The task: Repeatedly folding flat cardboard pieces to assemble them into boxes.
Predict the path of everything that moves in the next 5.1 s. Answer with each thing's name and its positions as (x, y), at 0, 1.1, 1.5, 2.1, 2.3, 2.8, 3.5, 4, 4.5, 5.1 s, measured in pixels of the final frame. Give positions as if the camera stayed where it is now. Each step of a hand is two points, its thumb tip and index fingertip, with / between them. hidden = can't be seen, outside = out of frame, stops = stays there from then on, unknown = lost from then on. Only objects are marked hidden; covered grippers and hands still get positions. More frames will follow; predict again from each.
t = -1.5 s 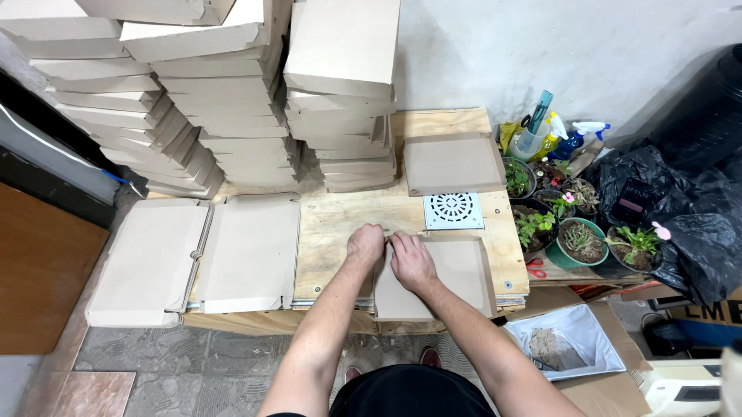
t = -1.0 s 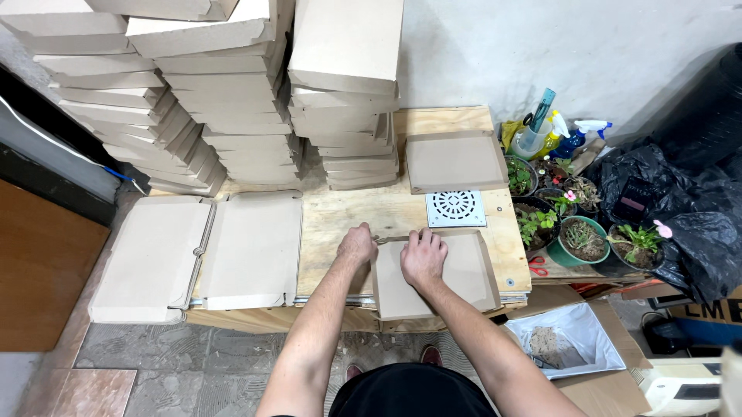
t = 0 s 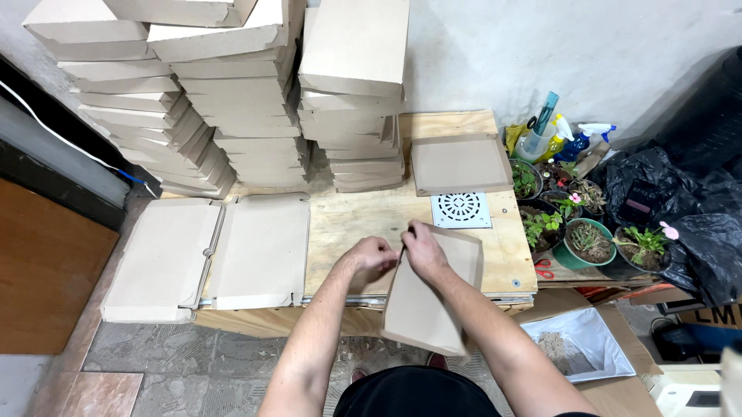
cardboard box lid: (432, 288) (437, 292) (437, 290) (433, 264) (434, 264) (435, 264) (431, 265) (417, 208) (397, 250) (391, 248)
left hand: (400, 256)/(392, 260) (392, 231)/(393, 232) (385, 233)/(383, 235) (375, 232)/(379, 228) (375, 233)/(380, 230) (378, 229)/(374, 226) (368, 246)/(368, 258) (345, 197)/(355, 213) (360, 276)/(354, 243) (355, 283)/(371, 231)
right hand: (407, 243)/(405, 233) (407, 248)/(407, 230) (409, 247)/(412, 231) (379, 269)/(374, 258) (393, 250)/(388, 225) (393, 250)/(388, 227) (475, 236)/(486, 241) (492, 197)/(484, 199) (435, 263)/(441, 236) (417, 279)/(413, 231)

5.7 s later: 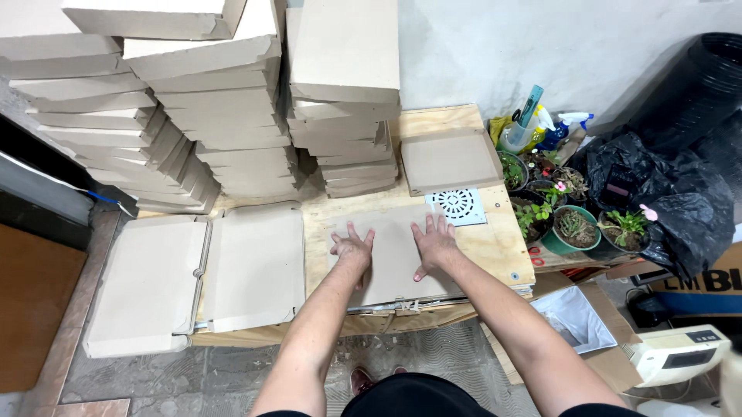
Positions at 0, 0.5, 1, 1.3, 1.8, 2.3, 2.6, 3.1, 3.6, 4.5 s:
cardboard box lid: (393, 255) (393, 249) (379, 243) (293, 260) (175, 271) (164, 276) (161, 278) stops
left hand: (357, 287)/(373, 234) (359, 290)/(367, 246) (338, 235)/(341, 224) (240, 266)/(242, 253) (119, 287)/(114, 281) (103, 291)/(93, 282) (113, 286)/(105, 280) (116, 284)/(109, 284) (122, 283)/(114, 284) (116, 286)/(101, 288)
right hand: (414, 283)/(413, 226) (447, 241)/(446, 223) (424, 212)/(428, 194) (350, 233)/(370, 215) (198, 281)/(214, 272) (183, 281)/(198, 269) (153, 290)/(180, 279) (149, 288)/(182, 283) (137, 291)/(178, 284) (141, 295)/(179, 289)

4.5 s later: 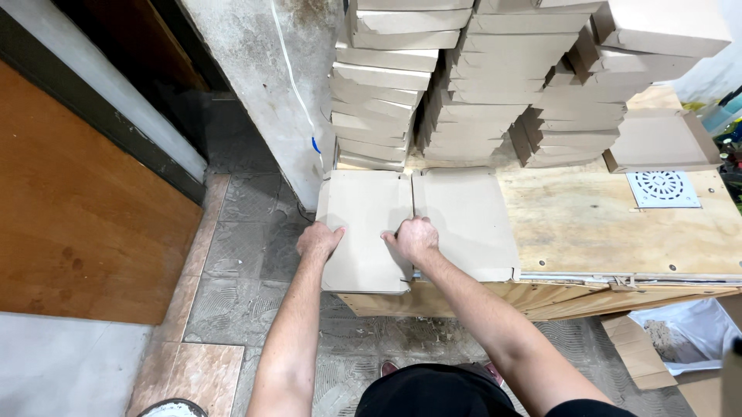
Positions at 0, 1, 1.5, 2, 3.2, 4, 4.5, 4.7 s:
cardboard box tray: (661, 141) (661, 141) (661, 141) (660, 170) (611, 277) (621, 288) (591, 255) (583, 262)
left hand: (341, 229)/(319, 231) (559, 231)/(557, 219) (594, 232)/(574, 216) (595, 232)/(576, 217) (595, 227)/(591, 215) (604, 230)/(609, 221) (577, 223)/(578, 215) (580, 227)/(585, 216)
right hand: (383, 238)/(409, 238) (582, 217)/(586, 224) (648, 190)/(649, 175) (640, 198)/(643, 193) (613, 207)/(604, 206) (623, 210)/(621, 214) (659, 220)/(659, 224) (656, 212)/(649, 212)

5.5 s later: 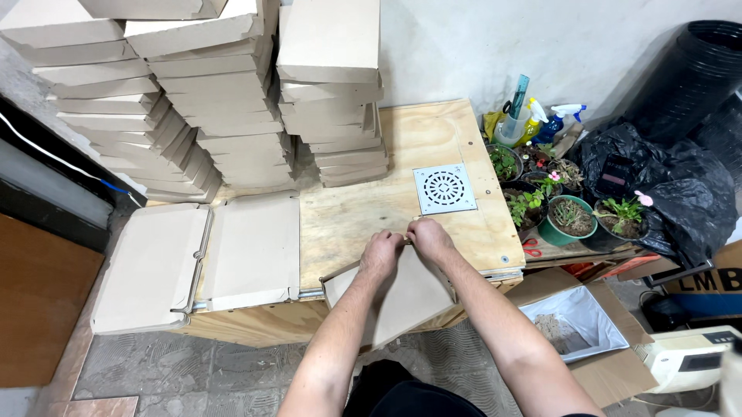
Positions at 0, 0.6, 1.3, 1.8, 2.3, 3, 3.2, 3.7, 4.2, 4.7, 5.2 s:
cardboard box tray: (390, 295) (393, 291) (403, 275) (411, 310) (410, 312) (409, 297) (401, 305) (380, 308) (364, 293) (367, 287) (388, 244)
left hand: (398, 248)/(403, 245) (397, 242)/(403, 239) (351, 244)/(356, 227) (390, 245)/(387, 246) (390, 244)/(391, 245) (373, 247)/(363, 245) (382, 245)/(374, 243) (398, 246)/(392, 243) (391, 244)/(390, 246) (376, 246)/(372, 237) (327, 228)/(306, 234)
right hand: (408, 233)/(408, 235) (404, 234)/(403, 231) (422, 248)/(425, 248) (406, 235)/(407, 235) (406, 239)/(408, 239) (435, 230)/(440, 235) (424, 230)/(429, 226) (403, 239)/(397, 233) (403, 239)/(401, 240) (414, 236)/(418, 238) (439, 198)/(436, 197)

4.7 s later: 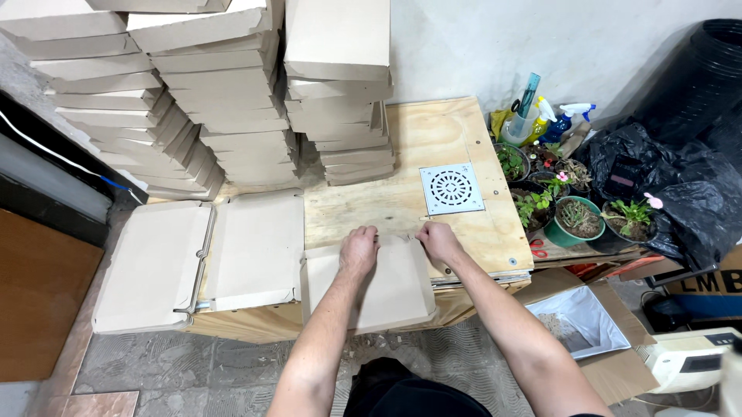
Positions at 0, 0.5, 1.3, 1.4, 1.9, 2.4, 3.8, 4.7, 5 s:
cardboard box tray: (369, 286) (391, 243) (392, 216) (390, 226) (392, 239) (395, 239) (245, 248) (250, 246) (250, 244)
left hand: (379, 245)/(375, 236) (329, 226)/(308, 231) (342, 228)/(336, 213) (345, 245)/(339, 222) (360, 265)/(345, 239) (361, 232)/(343, 201) (225, 250)/(210, 239) (217, 242)/(220, 242) (219, 242)/(222, 245)
right hand: (417, 234)/(421, 237) (443, 197)/(440, 196) (438, 227)/(440, 209) (433, 240)/(433, 217) (428, 250)/(443, 221) (441, 222)/(435, 210) (275, 244)/(291, 229) stops

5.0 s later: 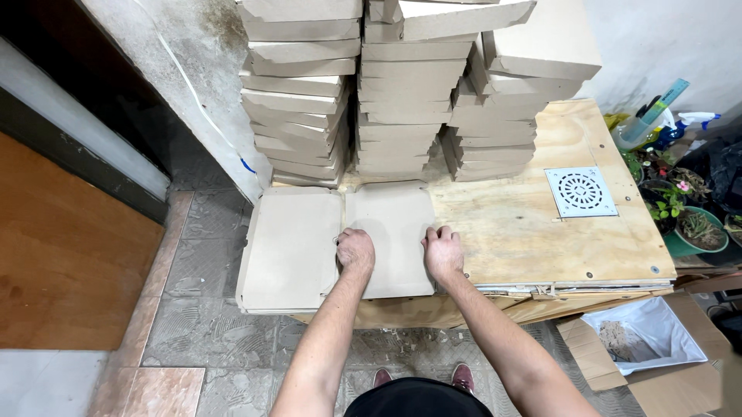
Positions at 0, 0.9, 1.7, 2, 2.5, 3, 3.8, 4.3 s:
left hand: (356, 235)/(355, 238) (279, 248)/(259, 247) (278, 241)/(257, 247) (282, 243)/(263, 251) (278, 245)/(254, 253) (303, 246)/(307, 242) (323, 326)/(326, 281) (323, 325)/(325, 282)
right hand: (423, 241)/(429, 230) (336, 256)/(346, 252) (317, 256)/(340, 253) (317, 255)/(341, 251) (315, 256)/(339, 253) (352, 242)/(358, 242) (326, 272)/(338, 254) (327, 272)/(337, 257)

